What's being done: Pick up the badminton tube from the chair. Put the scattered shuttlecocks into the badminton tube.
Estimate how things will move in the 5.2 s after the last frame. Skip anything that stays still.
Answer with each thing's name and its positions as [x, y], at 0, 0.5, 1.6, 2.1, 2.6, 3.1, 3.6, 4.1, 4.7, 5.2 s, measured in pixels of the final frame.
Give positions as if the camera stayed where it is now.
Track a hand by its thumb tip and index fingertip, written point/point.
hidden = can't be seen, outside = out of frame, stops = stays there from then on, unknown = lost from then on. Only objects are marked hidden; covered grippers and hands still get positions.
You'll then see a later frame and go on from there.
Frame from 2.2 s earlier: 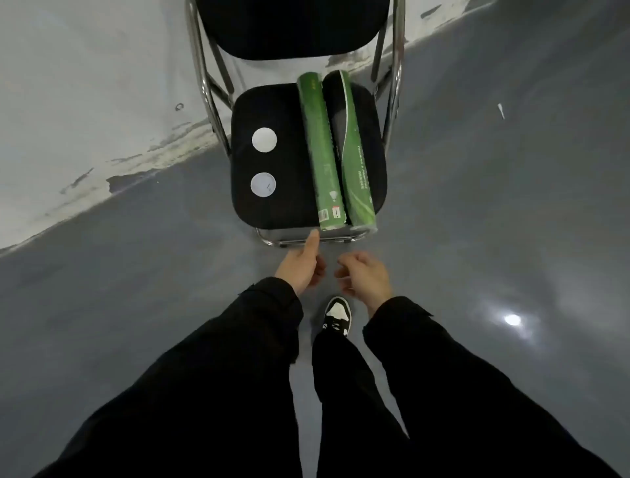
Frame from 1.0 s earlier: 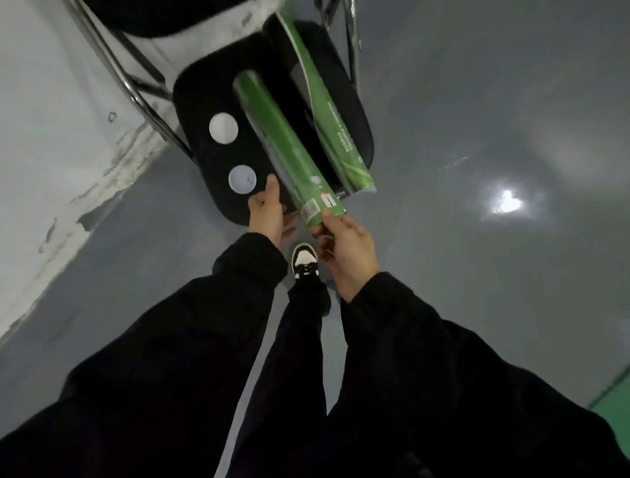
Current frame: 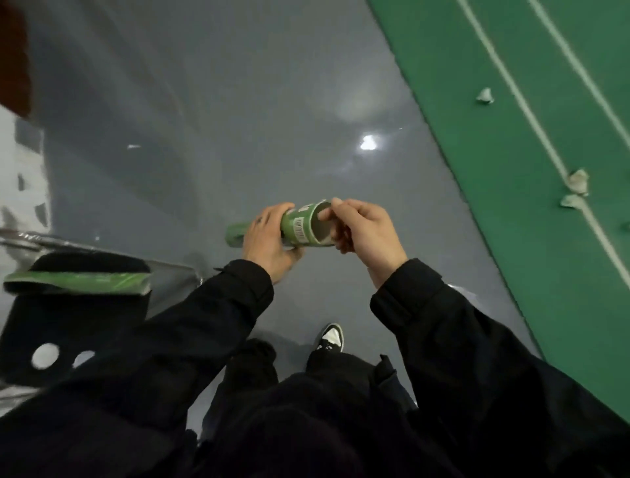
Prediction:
green badminton tube: [281, 228] [481, 197] outside outside [557, 12] [477, 64] [464, 75] [518, 57] [614, 104] [603, 146]
white feather shuttlecock: [484, 96] [484, 96] [484, 96] [484, 96] [484, 96] [484, 96] [481, 97] [540, 67] hidden hidden
left hand: [303, 256]/[290, 217] [471, 235]/[484, 195] outside outside [588, 12]/[569, 33] [498, 65]/[489, 76] [483, 74]/[474, 83] [533, 54]/[528, 67] [619, 116]/[607, 131] [606, 160]/[591, 167]
right hand: [334, 203]/[326, 226] [515, 221]/[559, 186] outside outside [625, 17]/[620, 19] [513, 83]/[510, 79] [489, 94]/[485, 94] [537, 73]/[536, 69] [600, 124]/[598, 125] [577, 189]/[575, 188]

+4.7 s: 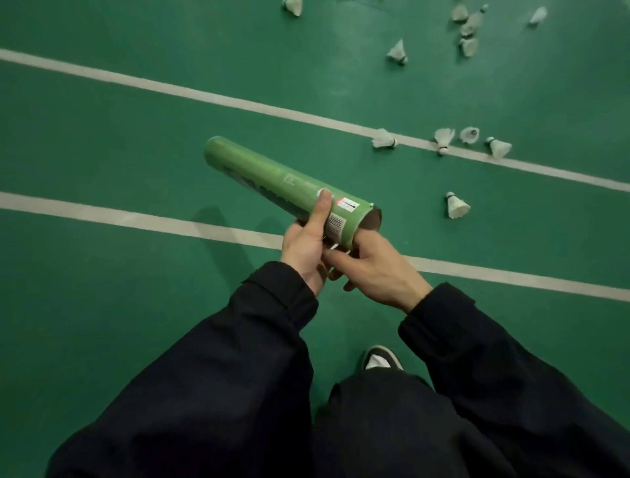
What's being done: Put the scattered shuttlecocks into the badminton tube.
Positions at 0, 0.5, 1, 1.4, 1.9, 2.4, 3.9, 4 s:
green badminton tube: [292, 191] [346, 222] [341, 239] [354, 244] [338, 235] [305, 228] [318, 236] [320, 236]
white feather shuttlecock: hidden [401, 281] [432, 282] [413, 276] hidden hidden hidden hidden
left hand: [329, 195]/[337, 217] [383, 237]/[369, 246] [372, 248]/[363, 259] [384, 247]/[383, 260] [371, 241]/[368, 252] [349, 239]/[332, 249] [349, 234]/[349, 249] [354, 238]/[348, 253]
right hand: [325, 251]/[319, 243] [395, 292]/[389, 287] [435, 289]/[430, 281] [414, 282]/[422, 283] [392, 286]/[386, 272] [381, 265]/[377, 257] [370, 275]/[367, 259] [360, 283]/[347, 274]

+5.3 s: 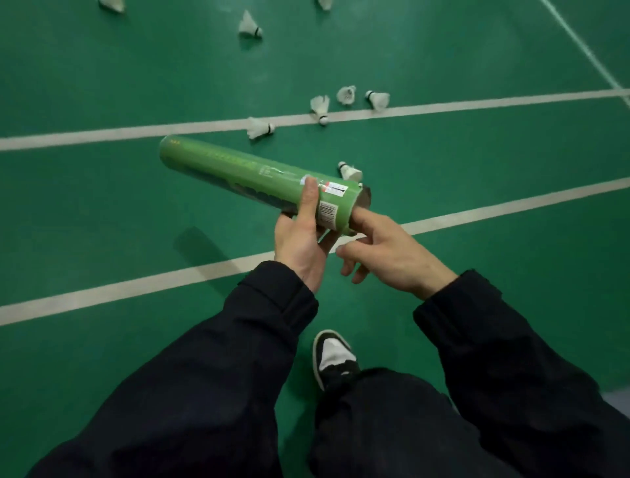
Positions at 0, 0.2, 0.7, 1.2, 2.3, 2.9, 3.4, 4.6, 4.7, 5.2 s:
green badminton tube: [264, 182] [315, 155] [340, 88] [289, 108] [245, 108] [187, 109] [196, 133] [210, 119] [219, 117] [226, 113]
left hand: [314, 184]/[320, 200] [366, 153]/[361, 180] [368, 93]/[366, 116] [313, 111]/[315, 128] [274, 100]/[286, 117] [231, 105]/[225, 129] [218, 127]/[224, 143] [235, 109]/[242, 126] [242, 111]/[249, 128] [252, 110]/[255, 125]
right hand: [341, 250]/[321, 219] [374, 207]/[367, 188] [415, 113]/[401, 115] [356, 175]/[346, 166] [298, 141]/[292, 135] [277, 130]/[272, 132] [264, 125]/[259, 125] [267, 147]/[260, 144] [266, 145]/[257, 150] [279, 142]/[275, 139]

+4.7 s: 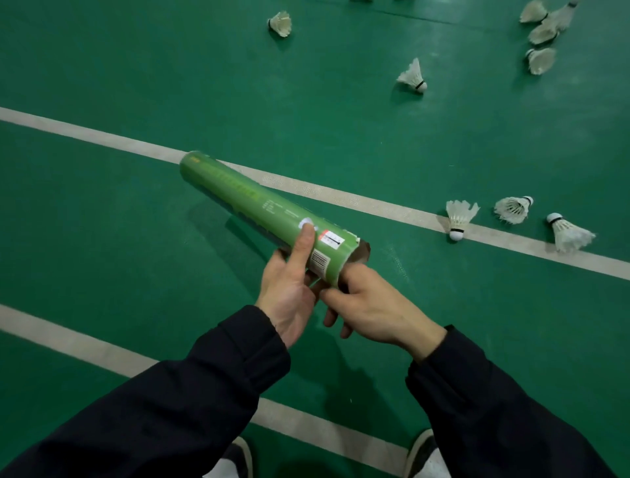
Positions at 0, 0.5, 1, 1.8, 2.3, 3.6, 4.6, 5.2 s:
green badminton tube: [274, 217] [290, 211] [402, 178] [389, 174] [424, 173] [426, 146] [541, 129] [564, 172]
white feather shuttlecock: [460, 219] [460, 219] [460, 219] [486, 225] hidden hidden hidden hidden
left hand: [306, 225]/[320, 237] [327, 225]/[334, 233] [442, 201]/[440, 213] [422, 187]/[420, 202] [476, 200]/[455, 215] [466, 162]/[449, 180] [596, 148]/[573, 171] [620, 201]/[605, 228]
right hand: [319, 290]/[308, 283] [343, 295]/[340, 283] [508, 253]/[495, 241] [497, 232]/[500, 225] [461, 265]/[447, 250] [508, 219]/[516, 205] [623, 219]/[605, 203] [595, 250]/[576, 248]

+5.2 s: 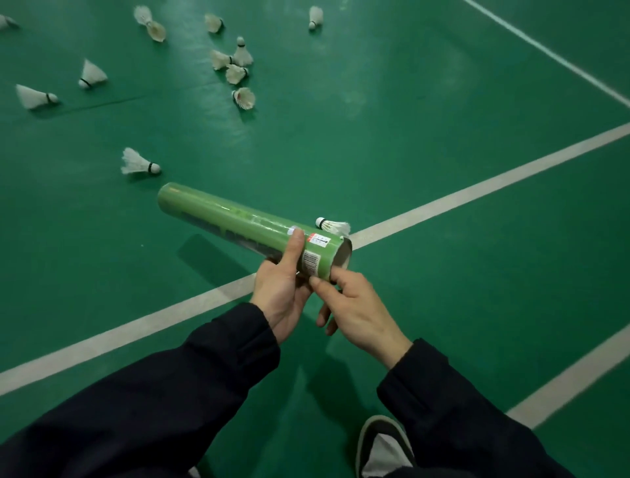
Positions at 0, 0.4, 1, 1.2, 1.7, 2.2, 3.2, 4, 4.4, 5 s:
green badminton tube: [255, 230] [222, 228] [213, 241] [228, 240] [185, 228] [2, 120] [14, 168] outside outside outside
white feather shuttlecock: [334, 228] [334, 228] [331, 239] [302, 253] hidden hidden hidden hidden hidden hidden
white feather shuttlecock: [140, 163] [140, 163] [140, 163] [140, 163] [140, 163] [140, 163] [140, 163] [134, 167] [110, 116] hidden
left hand: [302, 232]/[316, 249] [269, 227]/[273, 240] [252, 237]/[262, 248] [260, 234]/[274, 245] [213, 214]/[244, 228] [30, 95]/[98, 140] [37, 143]/[77, 170] [11, 143]/[43, 165] outside/[31, 153] [10, 131]/[62, 154]
right hand: [313, 278]/[306, 281] [330, 236]/[320, 241] [334, 247]/[346, 238] [297, 272]/[295, 259] [250, 263]/[235, 247] [59, 152]/[44, 134] [72, 168]/[77, 180] [119, 156]/[107, 147] [80, 97]/[70, 89] [59, 162]/[36, 152]

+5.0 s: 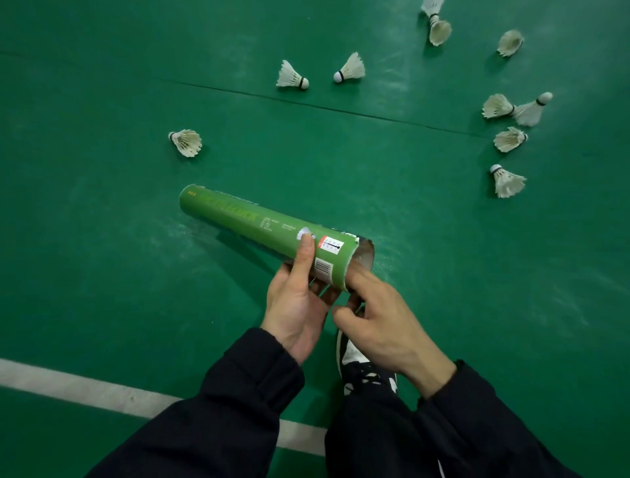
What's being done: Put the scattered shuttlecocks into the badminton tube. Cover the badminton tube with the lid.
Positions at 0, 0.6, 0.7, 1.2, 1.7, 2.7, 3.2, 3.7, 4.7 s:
green badminton tube: [276, 235] [259, 243] [258, 246] [274, 237] [296, 243] [293, 181] [324, 176] [320, 179] [298, 168]
white round tube lid: hidden hidden hidden [187, 204] [187, 204] [187, 204] [201, 201] [201, 176] [196, 164]
left hand: [305, 237]/[322, 244] [297, 248]/[313, 253] [297, 247]/[312, 252] [315, 253]/[320, 254] [147, 196]/[158, 208] [189, 190]/[206, 195] [206, 201]/[196, 185] [192, 166]/[193, 158] [184, 155]/[188, 141]
right hand: [338, 310]/[314, 268] [313, 302]/[303, 282] [313, 302]/[302, 287] [321, 286]/[309, 277] [388, 271]/[371, 272] [299, 166]/[296, 179] [323, 166]/[321, 172] [332, 165]/[328, 176] [326, 161]/[319, 172]

